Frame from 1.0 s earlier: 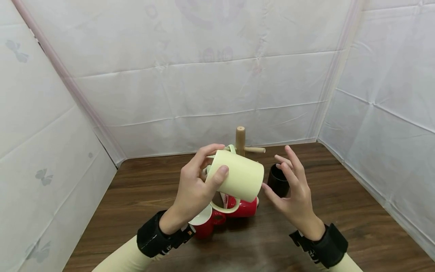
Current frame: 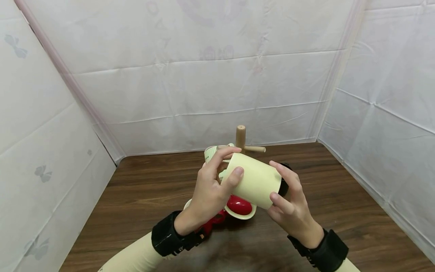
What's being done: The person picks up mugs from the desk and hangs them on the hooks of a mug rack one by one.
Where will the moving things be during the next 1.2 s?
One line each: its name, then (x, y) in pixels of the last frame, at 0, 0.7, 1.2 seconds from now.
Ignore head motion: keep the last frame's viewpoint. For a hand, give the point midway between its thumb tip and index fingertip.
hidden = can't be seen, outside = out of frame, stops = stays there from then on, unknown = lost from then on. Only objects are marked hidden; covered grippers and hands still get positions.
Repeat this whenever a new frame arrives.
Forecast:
pale yellow mug: (254, 182) (255, 183) (265, 178)
left hand: (237, 161) (241, 162) (239, 172)
right hand: (261, 194) (259, 195) (271, 184)

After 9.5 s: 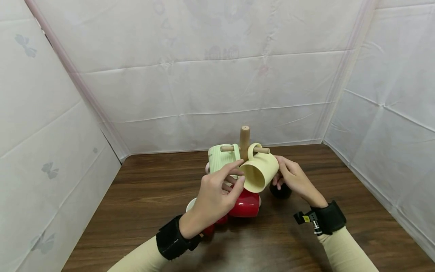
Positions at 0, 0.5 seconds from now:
left hand: (239, 172) (220, 154)

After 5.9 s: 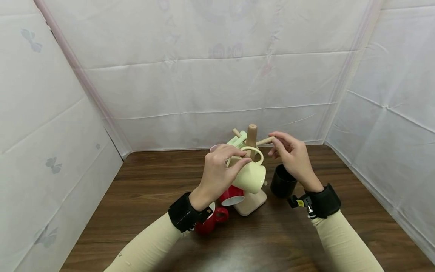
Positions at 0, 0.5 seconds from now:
pale yellow mug: (249, 175) (237, 170)
red mug: (232, 196) (225, 189)
left hand: (244, 158) (232, 152)

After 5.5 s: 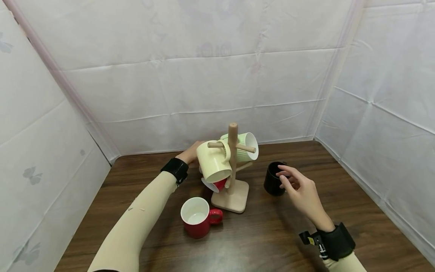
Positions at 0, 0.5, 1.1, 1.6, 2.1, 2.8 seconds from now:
pink mug: hidden hidden (199, 168) (189, 154) (176, 151) (164, 140)

